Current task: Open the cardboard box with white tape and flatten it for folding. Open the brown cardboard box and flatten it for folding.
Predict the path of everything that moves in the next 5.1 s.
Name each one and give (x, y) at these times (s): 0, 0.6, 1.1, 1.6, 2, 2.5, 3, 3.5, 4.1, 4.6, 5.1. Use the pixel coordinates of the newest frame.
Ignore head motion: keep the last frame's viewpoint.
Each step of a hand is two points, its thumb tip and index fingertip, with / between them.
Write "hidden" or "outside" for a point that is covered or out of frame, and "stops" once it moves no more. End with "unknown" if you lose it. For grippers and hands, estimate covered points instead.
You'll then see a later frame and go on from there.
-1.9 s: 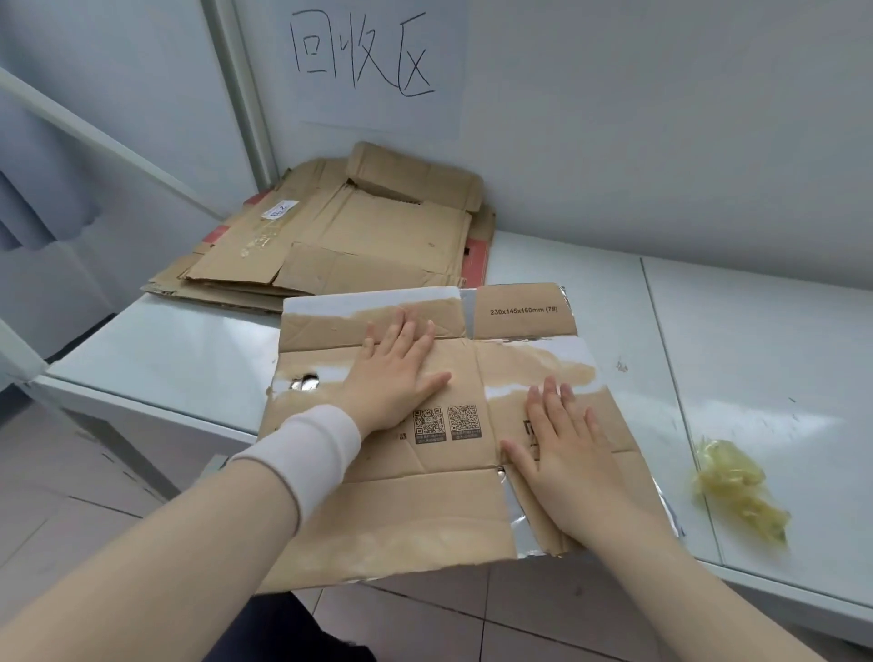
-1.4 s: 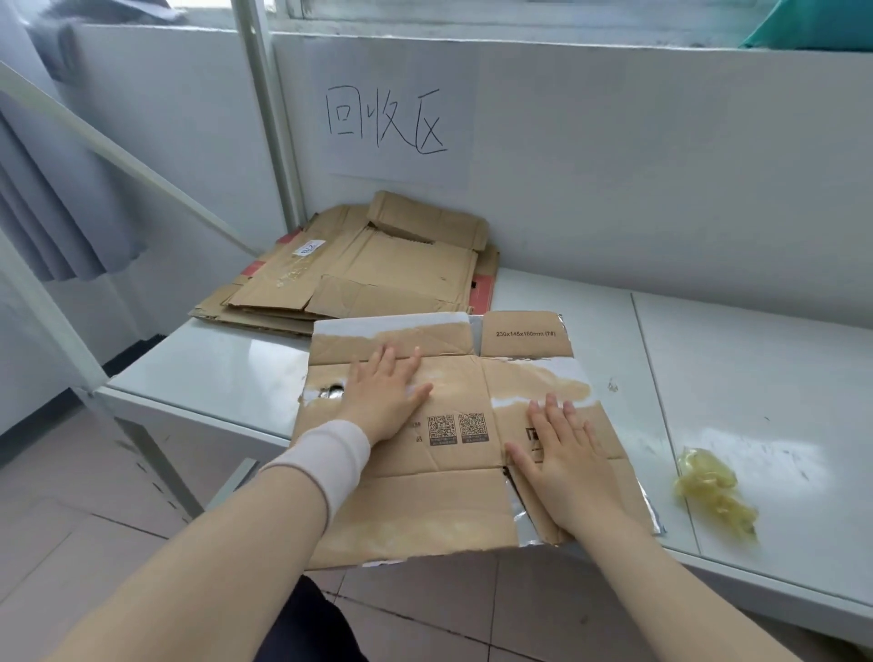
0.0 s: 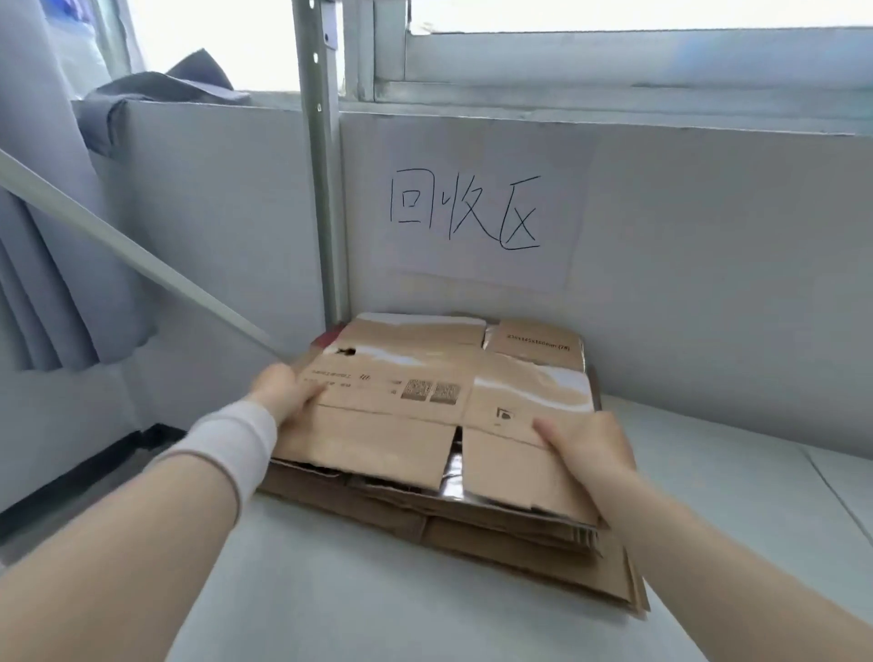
cardboard box with white tape: (443, 407) (445, 382) (434, 368) stops
large brown cardboard box: hidden hidden outside outside outside outside outside (812, 347) (661, 515) (661, 527) (652, 530)
left hand: (325, 378)/(300, 388) (348, 319)/(343, 311) (763, 480)/(731, 438) outside unknown
right hand: (533, 411)/(578, 423) (546, 379)/(574, 381) outside unknown

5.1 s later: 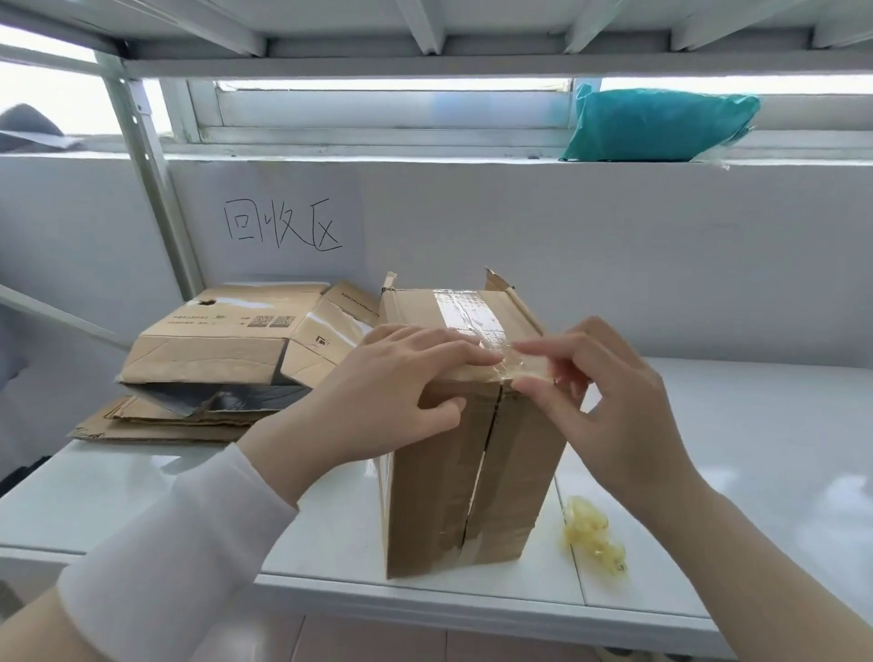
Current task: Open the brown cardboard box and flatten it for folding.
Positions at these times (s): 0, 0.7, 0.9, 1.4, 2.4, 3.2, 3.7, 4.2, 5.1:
large brown cardboard box: (464, 430) (456, 428) (455, 428) (453, 423) (442, 411) (433, 417) (423, 417) (394, 429) (363, 424)
long strip of clear yellowish tape: (498, 410) (492, 435) (498, 430) (506, 455) (342, 436) (411, 426) (515, 415) (487, 425) (503, 342)
left hand: (465, 398)/(506, 354) (559, 406)/(535, 382) (545, 382)/(532, 376) (538, 402)/(534, 376) (223, 451)/(211, 453) (219, 448)/(189, 401) (343, 458)/(341, 386) (376, 481)/(350, 379) (300, 437)/(277, 346)
right hand: (511, 373)/(511, 348) (491, 427)/(503, 430) (500, 426)/(505, 428) (513, 485)/(538, 475) (309, 458)/(311, 435) (393, 435)/(403, 412) (550, 407)/(532, 397) (490, 426)/(492, 417) (524, 333)/(507, 341)

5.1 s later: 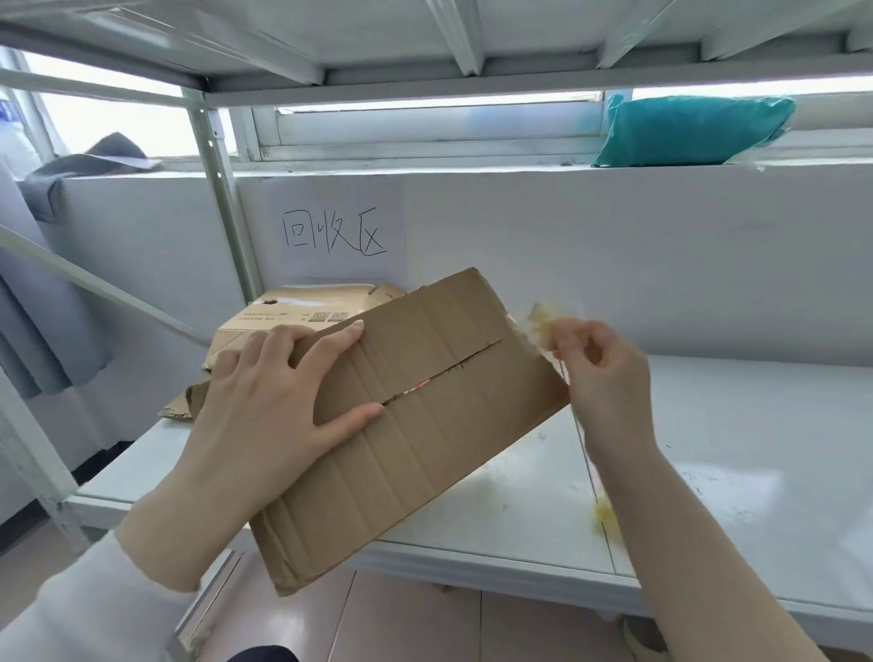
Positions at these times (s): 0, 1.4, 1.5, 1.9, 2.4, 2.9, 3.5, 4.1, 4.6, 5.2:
large brown cardboard box: (402, 416) (474, 423) (471, 423) (471, 421) (474, 419) (481, 417) (492, 417) (495, 424) (490, 381) (496, 357)
long strip of clear yellowish tape: (540, 328) (537, 297) (538, 297) (496, 338) (490, 337) (552, 292) (636, 500) stops
left hand: (378, 398)/(353, 329) (482, 367)/(461, 336) (481, 370)/(460, 338) (476, 387)/(454, 351) (480, 388)/(456, 352) (477, 394)/(452, 358) (478, 392)/(454, 353) (462, 386)/(431, 317) (365, 228)/(386, 210) (413, 192)/(419, 175)
right hand: (558, 320)/(543, 328) (513, 307)/(542, 262) (515, 307)/(560, 253) (499, 323)/(502, 327) (488, 321)/(504, 327) (549, 275)/(549, 289) (624, 491)/(642, 473) (495, 477)/(555, 396) (626, 341)/(608, 389) (576, 253)/(565, 231)

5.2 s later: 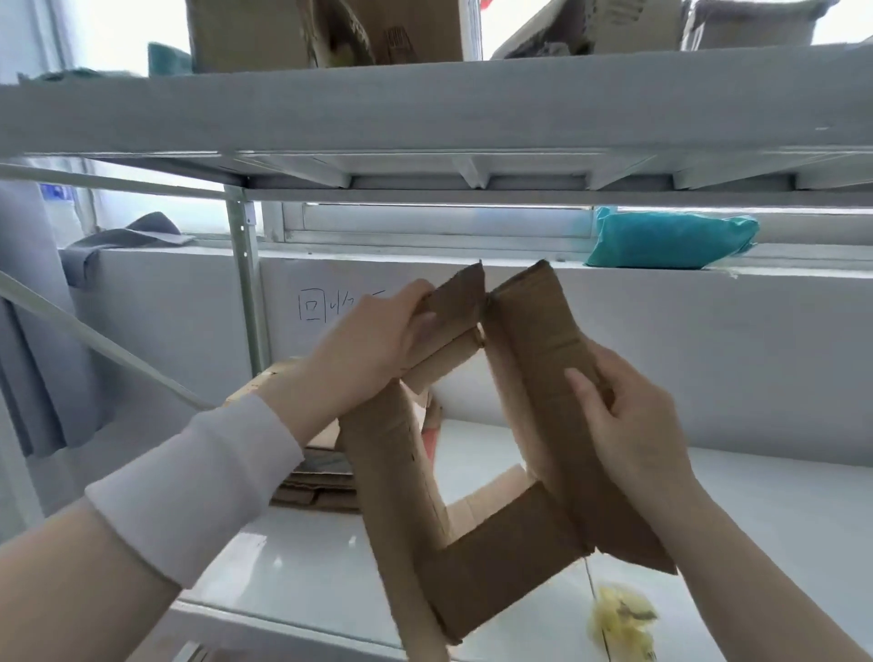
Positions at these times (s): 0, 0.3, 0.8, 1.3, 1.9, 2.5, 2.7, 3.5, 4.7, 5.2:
large brown cardboard box: (498, 457) (497, 428) (506, 389) (476, 382) (454, 511) (383, 582) (378, 578) (396, 651) (337, 616) (320, 376)
left hand: (429, 307)/(434, 291) (437, 265)/(433, 267) (407, 205)/(414, 215) (373, 275)/(390, 296) (326, 447)/(321, 425) (279, 438)/(273, 433) (278, 443)/(271, 430) (399, 564)/(412, 523) (199, 563)/(197, 558) (231, 350)/(215, 341)
right hand: (569, 366)/(560, 345) (510, 438)/(496, 415) (567, 407)/(594, 431) (603, 306)/(602, 343) (603, 263)/(586, 311) (498, 491)/(536, 480) (492, 526)/(512, 523) (435, 620)/(484, 596) outside/(558, 648) (416, 390)/(428, 399)

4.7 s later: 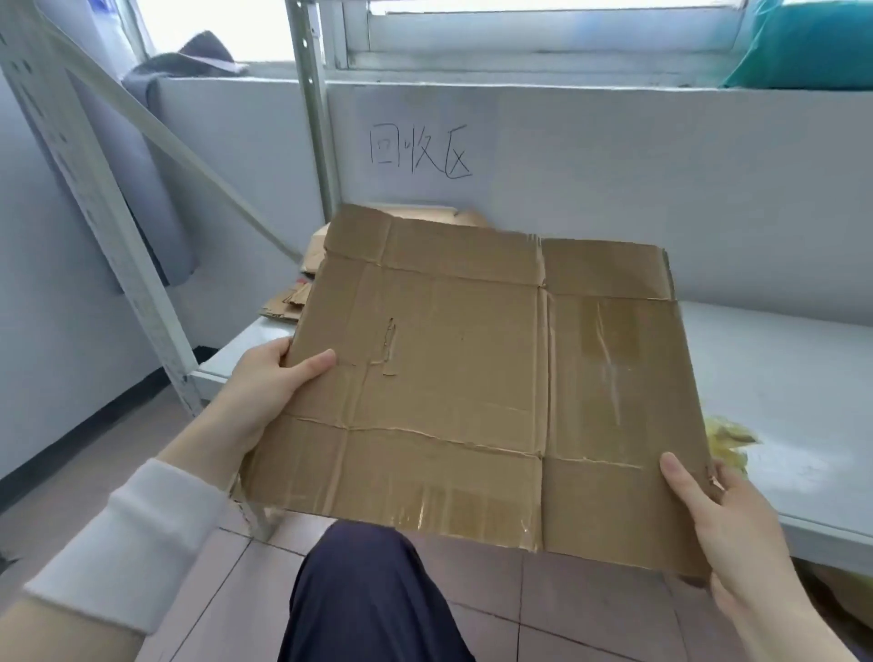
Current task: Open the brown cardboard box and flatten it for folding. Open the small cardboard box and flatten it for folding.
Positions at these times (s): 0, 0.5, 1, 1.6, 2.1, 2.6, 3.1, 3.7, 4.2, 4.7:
large brown cardboard box: (477, 389) (413, 197) (406, 256) stops
small cardboard box: hidden hidden hidden hidden outside outside outside outside (593, 343) (566, 372)
left hand: (337, 347)/(331, 347) (320, 175)/(300, 167) (367, 233)/(362, 221) (400, 239)/(392, 240) (747, 325)/(742, 307) outside outside outside (559, 257)/(565, 260) (568, 326)/(578, 306)
right hand: (662, 447)/(670, 442) (515, 224)/(523, 236) (439, 246)/(459, 229) (457, 253)/(473, 232) (865, 357)/(872, 331) outside outside outside (647, 334)/(685, 281) (614, 342)/(613, 315)

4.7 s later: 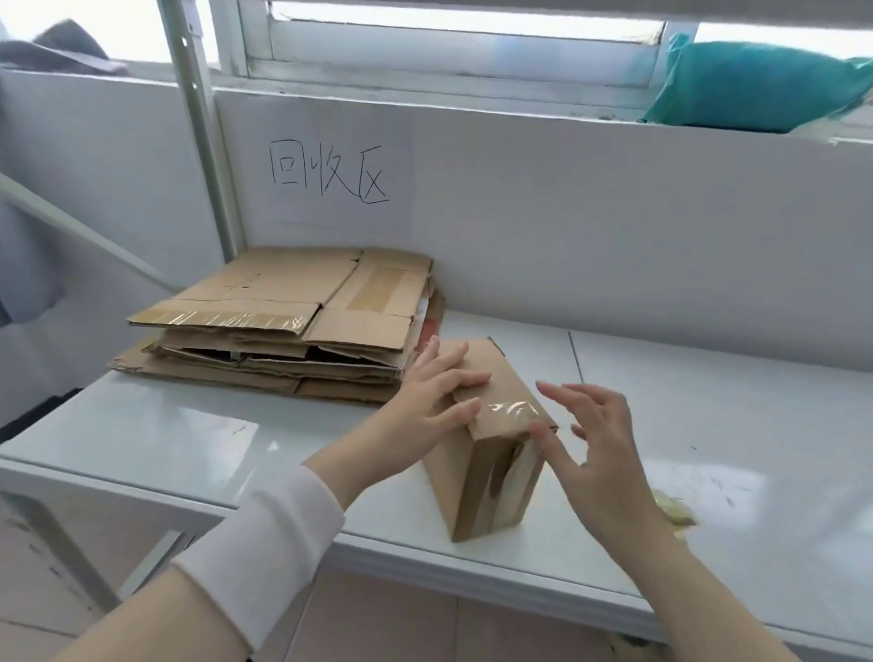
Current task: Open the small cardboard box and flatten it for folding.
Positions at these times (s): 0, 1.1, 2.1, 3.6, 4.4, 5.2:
small cardboard box: (484, 444) (482, 421) (505, 445) (458, 447) (444, 451) (454, 448)
short tape strip with cardboard backing: hidden (466, 367) (521, 368) (437, 379) (428, 388) (491, 369)
left hand: (477, 398)/(491, 369) (427, 314)/(450, 352) (511, 454)/(473, 345) (468, 447)/(430, 368) (421, 424)/(406, 363) (430, 412)/(428, 382)
right hand: (528, 427)/(528, 387) (495, 491)/(520, 367) (529, 386)/(529, 366) (437, 376)/(448, 354) (429, 381)/(425, 388) (516, 342)/(511, 345)

